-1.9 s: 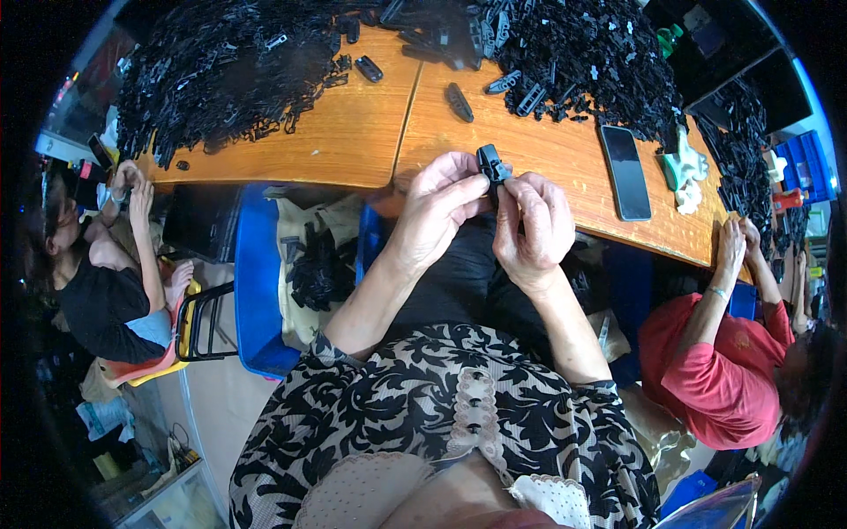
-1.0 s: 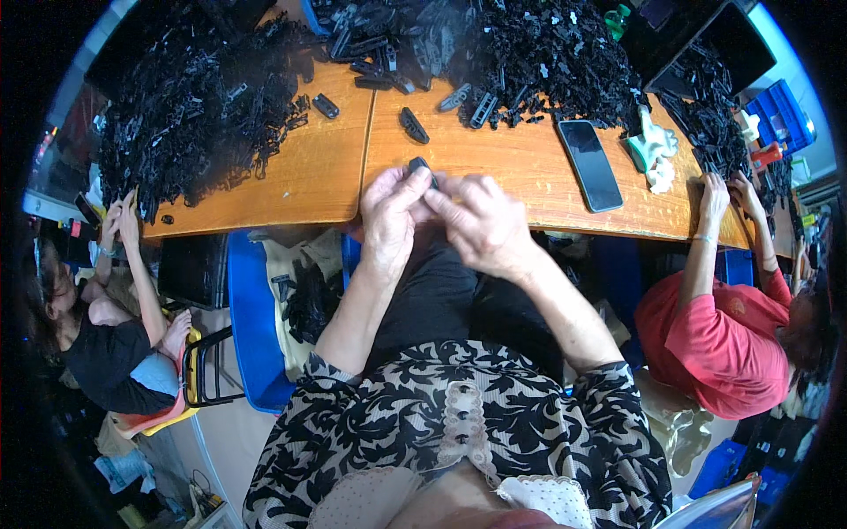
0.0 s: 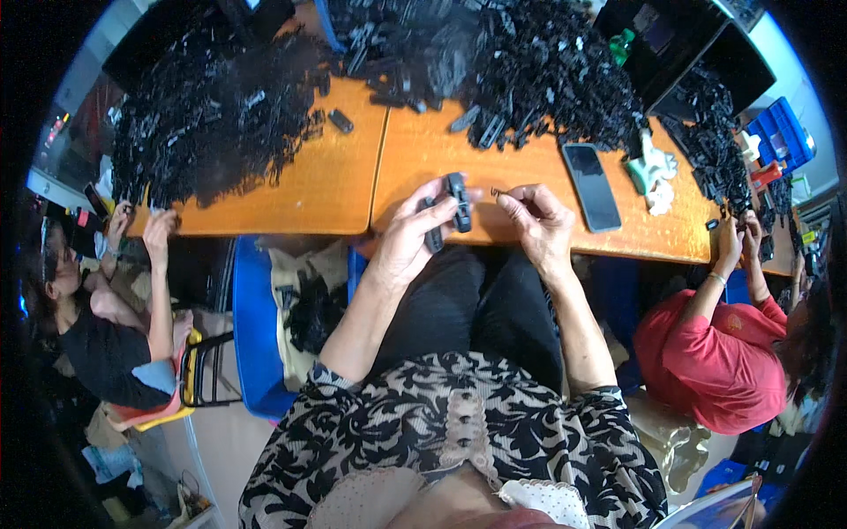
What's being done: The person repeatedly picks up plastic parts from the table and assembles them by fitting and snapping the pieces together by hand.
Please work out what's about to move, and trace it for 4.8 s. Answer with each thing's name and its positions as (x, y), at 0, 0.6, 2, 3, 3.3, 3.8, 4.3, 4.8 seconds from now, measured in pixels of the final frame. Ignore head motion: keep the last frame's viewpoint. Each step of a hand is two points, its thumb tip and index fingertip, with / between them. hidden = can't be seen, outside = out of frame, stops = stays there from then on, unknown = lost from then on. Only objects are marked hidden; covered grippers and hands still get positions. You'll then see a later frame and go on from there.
black plastic clip body: (431, 225) (433, 242) (398, 205) (416, 232) (425, 252) (424, 260) (420, 265) (343, 303)
black plastic clip body: (458, 201) (459, 215) (407, 178) (415, 205) (424, 217) (418, 223) (412, 229) (343, 285)
black plastic clip body: (341, 120) (341, 120) (341, 120) (436, 200) (447, 217) (443, 221) (436, 224) (360, 290)
small black plastic insert: (498, 193) (470, 219) hidden hidden hidden hidden hidden hidden
small black plastic insert: hidden hidden hidden (485, 191) (473, 212) (457, 231) hidden hidden
left hand: (446, 197)/(458, 178) (450, 219)/(460, 196) (412, 172)/(415, 178) (428, 197)/(431, 184) (438, 217)/(444, 196) (435, 227)/(439, 205) (429, 229)/(434, 211) (361, 288)/(361, 281)
right hand: (504, 204)/(510, 198) (478, 232)/(482, 226) (523, 155)/(528, 140) (493, 204)/(495, 200) (477, 227)/(487, 219) (462, 245)/(459, 237) (457, 252)/(454, 235) (445, 252)/(437, 229)

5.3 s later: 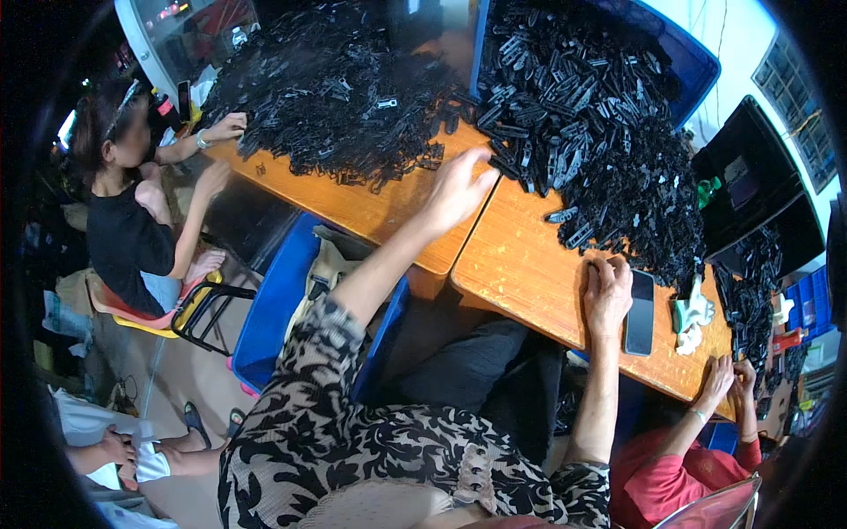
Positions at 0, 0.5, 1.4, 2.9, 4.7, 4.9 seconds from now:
left hand: (493, 173)/(485, 154) (509, 121)/(479, 112) (487, 117)/(483, 115) (490, 153)/(485, 145) (499, 312)/(518, 289) (497, 308)/(519, 289)
right hand: (596, 269)/(599, 261) (594, 265)/(596, 258) (596, 269)/(598, 259) (592, 268)/(594, 263) (522, 333)/(530, 327) (519, 331)/(528, 324)

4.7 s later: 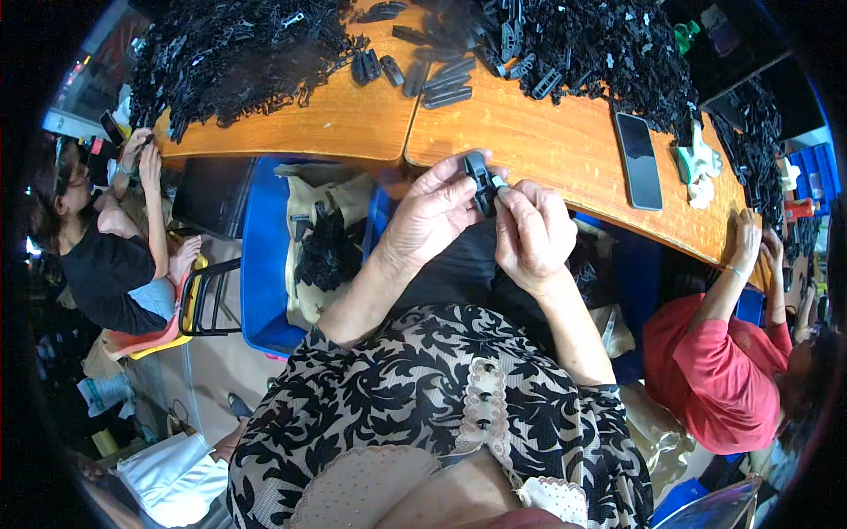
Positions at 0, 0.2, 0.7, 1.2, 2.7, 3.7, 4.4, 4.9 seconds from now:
black plastic clip body: (479, 181) (477, 182) (472, 175) (394, 104) (461, 156) (466, 149) (467, 163) (485, 179)
black plastic clip body: hidden hidden hidden hidden (492, 144) (491, 167) (479, 195) (516, 186)
small black plastic insert: hidden hidden hidden hidden (568, 148) (518, 165) (496, 186) hidden
left hand: (466, 182)/(483, 152) (464, 179)/(484, 152) (462, 183)/(479, 164) (429, 109)/(421, 92) (480, 147)/(494, 125) (486, 150)/(494, 150) (485, 174)/(492, 179) (506, 199)/(510, 182)
right hand: (501, 201)/(506, 191) (497, 200)/(502, 188) (475, 219)/(476, 199) (580, 102)/(594, 87) (579, 157)/(581, 148) (531, 178)/(533, 171) (519, 209)/(508, 192) (524, 184)/(524, 172)

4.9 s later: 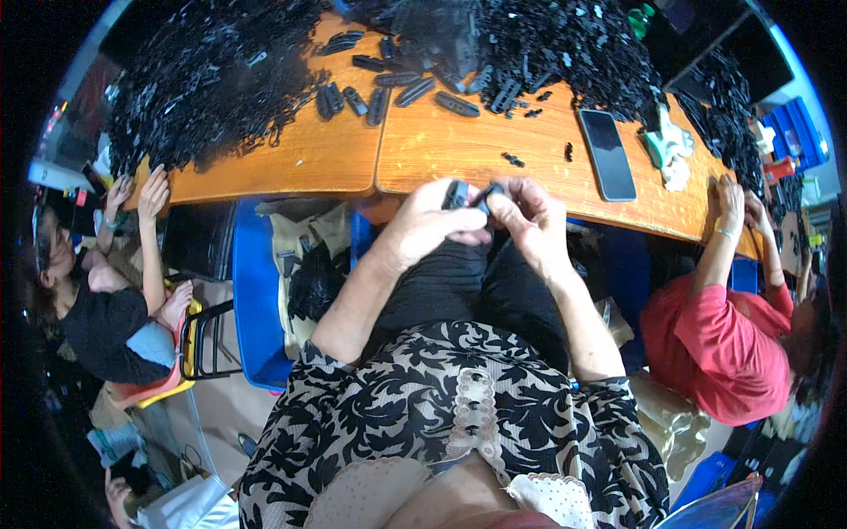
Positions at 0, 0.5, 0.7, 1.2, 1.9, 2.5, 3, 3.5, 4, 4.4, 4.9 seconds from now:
black plastic clip body: (455, 196) (429, 156) (419, 140) (425, 204) (408, 204) hidden hidden hidden hidden hidden hidden
black plastic clip body: (487, 198) (449, 153) (432, 134) (438, 190) (422, 197) hidden hidden hidden hidden hidden hidden
black plastic clip body: (457, 103) (457, 105) (457, 138) (466, 186) (443, 194) hidden hidden hidden hidden hidden hidden
black plastic clip body: (377, 104) (377, 104) (377, 104) (377, 104) (377, 104) (377, 104) (411, 138) (451, 181) (453, 179) (424, 170) hidden
black plastic clip body: (335, 98) (335, 98) (335, 98) (335, 98) (335, 98) (335, 98) (335, 98) (335, 98) (335, 98) (335, 98) (361, 97)
black plastic clip body: (324, 102) (324, 102) (324, 102) (324, 102) (324, 102) (324, 102) (324, 102) (324, 102) (324, 102) (324, 102) (343, 100)
small black plastic insert: (568, 151) (562, 158) (561, 160) (476, 185) hidden hidden hidden hidden hidden hidden hidden
small black plastic insert: (512, 160) (512, 160) (512, 160) (512, 160) (512, 160) (518, 153) (507, 168) (469, 176) (467, 189) hidden hidden
left hand: (478, 213)/(480, 195) (450, 117)/(451, 94) (459, 145)/(459, 136) (458, 195)/(465, 172) (447, 201)/(452, 191) (332, 168)/(318, 157) (388, 123)/(378, 113) (440, 187)/(459, 165) (447, 189)/(464, 168) (427, 172)/(441, 169) (358, 102)/(338, 93)
right hand: (494, 196)/(493, 183) (566, 159)/(565, 150) (563, 178)/(565, 164) (485, 204)/(491, 191) (457, 241)/(449, 217) (526, 161)/(527, 154) (514, 167)/(517, 162) (476, 192)/(484, 183) (473, 207)/(473, 195) (465, 218)/(448, 191) (538, 129)/(536, 120)

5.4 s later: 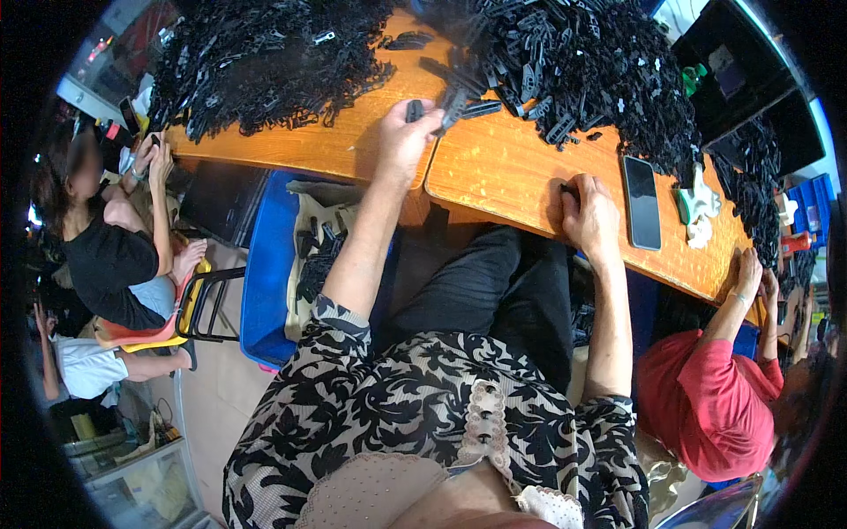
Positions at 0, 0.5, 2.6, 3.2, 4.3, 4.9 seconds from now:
black plastic clip body: (453, 108) (502, 138) hidden hidden hidden hidden
black plastic clip body: (414, 112) (468, 160) (512, 199) (551, 169) (495, 206) (476, 205)
black plastic clip body: hidden (561, 175) (532, 203) (559, 172) (521, 210) (498, 200)
left hand: (444, 114)/(435, 106) (476, 127)/(491, 126) (526, 212)/(530, 198) (551, 190)/(543, 164) (507, 202)/(511, 188) (498, 212)/(500, 191)
right hand: (570, 194)/(576, 185) (557, 199)/(569, 198) (560, 180)/(557, 168) (590, 162)/(592, 154) (532, 234)/(540, 221) (504, 253)/(503, 227)

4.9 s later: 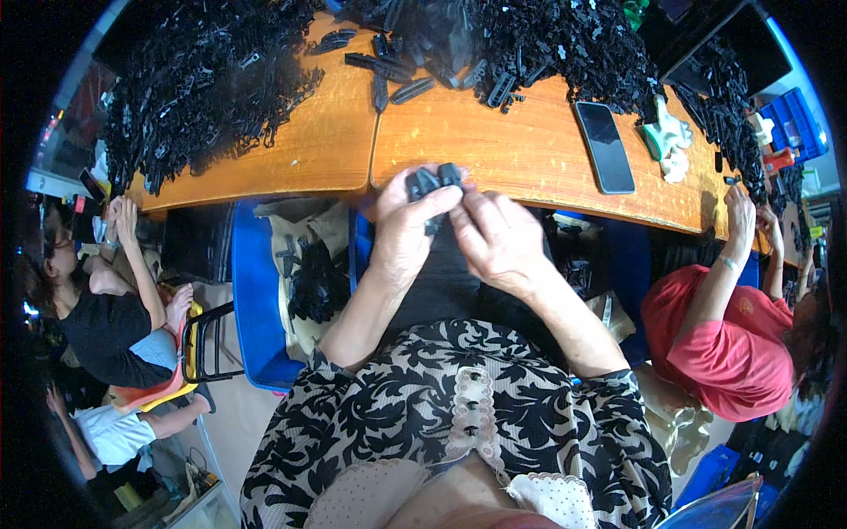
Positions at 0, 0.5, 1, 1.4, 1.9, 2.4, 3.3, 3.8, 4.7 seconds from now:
black plastic clip body: (413, 90) (413, 90) (431, 127) (447, 162) (463, 179) (442, 213) (439, 184) (437, 169) (441, 179)
black plastic clip body: (380, 93) (380, 93) (380, 93) (380, 93) (380, 93) (380, 93) (333, 95) (460, 167) (432, 217)
small black plastic insert: hidden hidden hidden (495, 151) (479, 172) hidden hidden hidden hidden
small black plastic insert: hidden hidden (498, 121) (498, 121) (498, 121) (498, 121) (500, 129) (489, 166) (465, 199)
left hand: (450, 191)/(449, 169) (317, 247)/(306, 231) (430, 97)/(429, 85) (435, 149)/(447, 133) (443, 169)/(464, 145) (448, 178)/(463, 190) (365, 100)/(344, 79) (448, 162)/(461, 145) (447, 182)/(457, 189)
right hand: (467, 230)/(459, 205) (531, 108)/(529, 92) (516, 114)/(520, 112) (505, 162)/(509, 159) (482, 189)/(490, 181) (468, 209)/(463, 203) (508, 134)/(504, 125) (494, 181)/(500, 176) (483, 212)/(469, 203)

